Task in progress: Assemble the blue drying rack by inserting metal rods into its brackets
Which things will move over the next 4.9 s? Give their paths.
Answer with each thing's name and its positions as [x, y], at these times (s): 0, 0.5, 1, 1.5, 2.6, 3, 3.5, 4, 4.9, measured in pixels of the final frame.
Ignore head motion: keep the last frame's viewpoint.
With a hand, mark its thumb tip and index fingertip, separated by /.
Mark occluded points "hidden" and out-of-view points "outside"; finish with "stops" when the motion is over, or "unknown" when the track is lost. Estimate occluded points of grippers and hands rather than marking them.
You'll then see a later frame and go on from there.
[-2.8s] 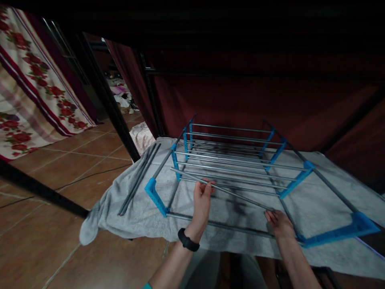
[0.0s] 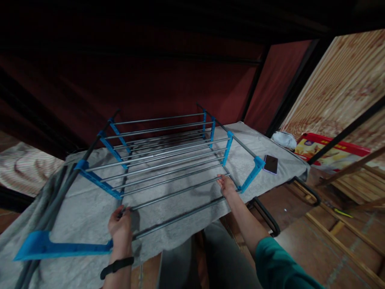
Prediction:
left hand: [131, 209]/[125, 208] [133, 209]/[127, 214] [133, 207]/[127, 213] [127, 210]/[125, 213] [133, 207]/[131, 209] [128, 212]/[123, 216] [129, 276]/[128, 277] [87, 257]/[85, 247] [110, 259]/[113, 251]

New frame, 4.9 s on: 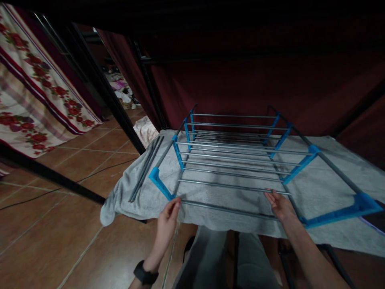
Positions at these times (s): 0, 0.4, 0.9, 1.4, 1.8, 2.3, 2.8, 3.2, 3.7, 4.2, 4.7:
left hand: [177, 204]/[178, 200] [193, 185]/[192, 185] [193, 182]/[192, 181] [193, 182]/[193, 181] [194, 183]/[195, 181] [193, 181]/[194, 180] [193, 184]/[195, 181] [195, 182]/[195, 180] [197, 183]/[196, 181] stops

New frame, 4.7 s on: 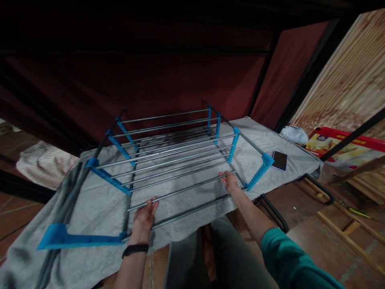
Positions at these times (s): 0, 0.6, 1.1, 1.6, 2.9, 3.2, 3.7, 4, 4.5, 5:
silver metal rod: [189, 188] [189, 188] [187, 190] [187, 189] [176, 182] [167, 177] [148, 164] [175, 151] [178, 186] [186, 189]
left hand: [151, 203]/[149, 202] [151, 200]/[147, 205] [150, 200]/[146, 206] [150, 200]/[147, 206] [157, 186]/[155, 184] [162, 179]/[160, 176] [168, 179]/[165, 170] [162, 183]/[163, 174] [160, 201]/[169, 191] [164, 202]/[170, 194]
right hand: [224, 172]/[226, 173] [229, 174]/[227, 174] [228, 175]/[226, 174] [227, 176]/[226, 174] [228, 179]/[231, 177] [222, 180]/[224, 178] [191, 191]/[194, 187] [202, 176]/[202, 172] [216, 172]/[218, 170] [223, 170]/[227, 173]

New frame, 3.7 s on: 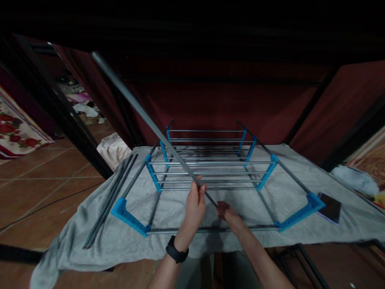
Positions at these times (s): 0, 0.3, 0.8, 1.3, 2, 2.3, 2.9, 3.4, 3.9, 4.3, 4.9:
silver metal rod: [186, 169] [213, 164] [206, 197] [212, 203] [213, 203] [210, 204] [214, 203] [215, 194] [224, 193] [229, 190] [232, 190]
left hand: [204, 187]/[202, 179] [197, 190]/[199, 181] [187, 206]/[195, 199] [189, 208]/[195, 203] [166, 208]/[163, 204] [164, 204]/[159, 202] [165, 207]/[156, 205] [164, 207]/[160, 205] [170, 207]/[168, 205] [174, 205]/[173, 205] [180, 207]/[179, 202]
right hand: [217, 207]/[219, 203] [232, 195]/[232, 190] [246, 195]/[249, 194] [254, 195]/[258, 201] [260, 199]/[266, 199] [258, 201]/[266, 201] [257, 200]/[262, 201] [246, 187]/[246, 186] [254, 185]/[255, 183] [254, 182]/[255, 180] [260, 179]/[261, 178]

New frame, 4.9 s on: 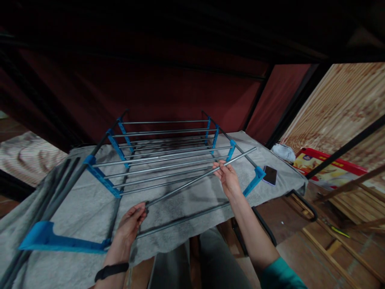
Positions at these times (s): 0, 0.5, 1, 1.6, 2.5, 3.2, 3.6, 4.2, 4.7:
silver metal rod: [199, 179] [200, 178] [204, 176] [208, 178] [208, 179] [212, 178] [209, 175] [208, 170] [207, 170]
left hand: [145, 210]/[144, 205] [151, 204]/[146, 214] [154, 202]/[151, 214] [156, 208]/[153, 217] [156, 208]/[155, 212] [159, 211]/[159, 210] [168, 214]/[168, 211] [178, 211]/[181, 206] [181, 210]/[187, 206]
right hand: [220, 164]/[221, 163] [218, 166]/[219, 165] [214, 168]/[216, 166] [217, 172]/[218, 170] [214, 175]/[216, 173] [216, 174]/[218, 172] [213, 172]/[214, 170] [202, 176]/[203, 174] [199, 178]/[199, 174]

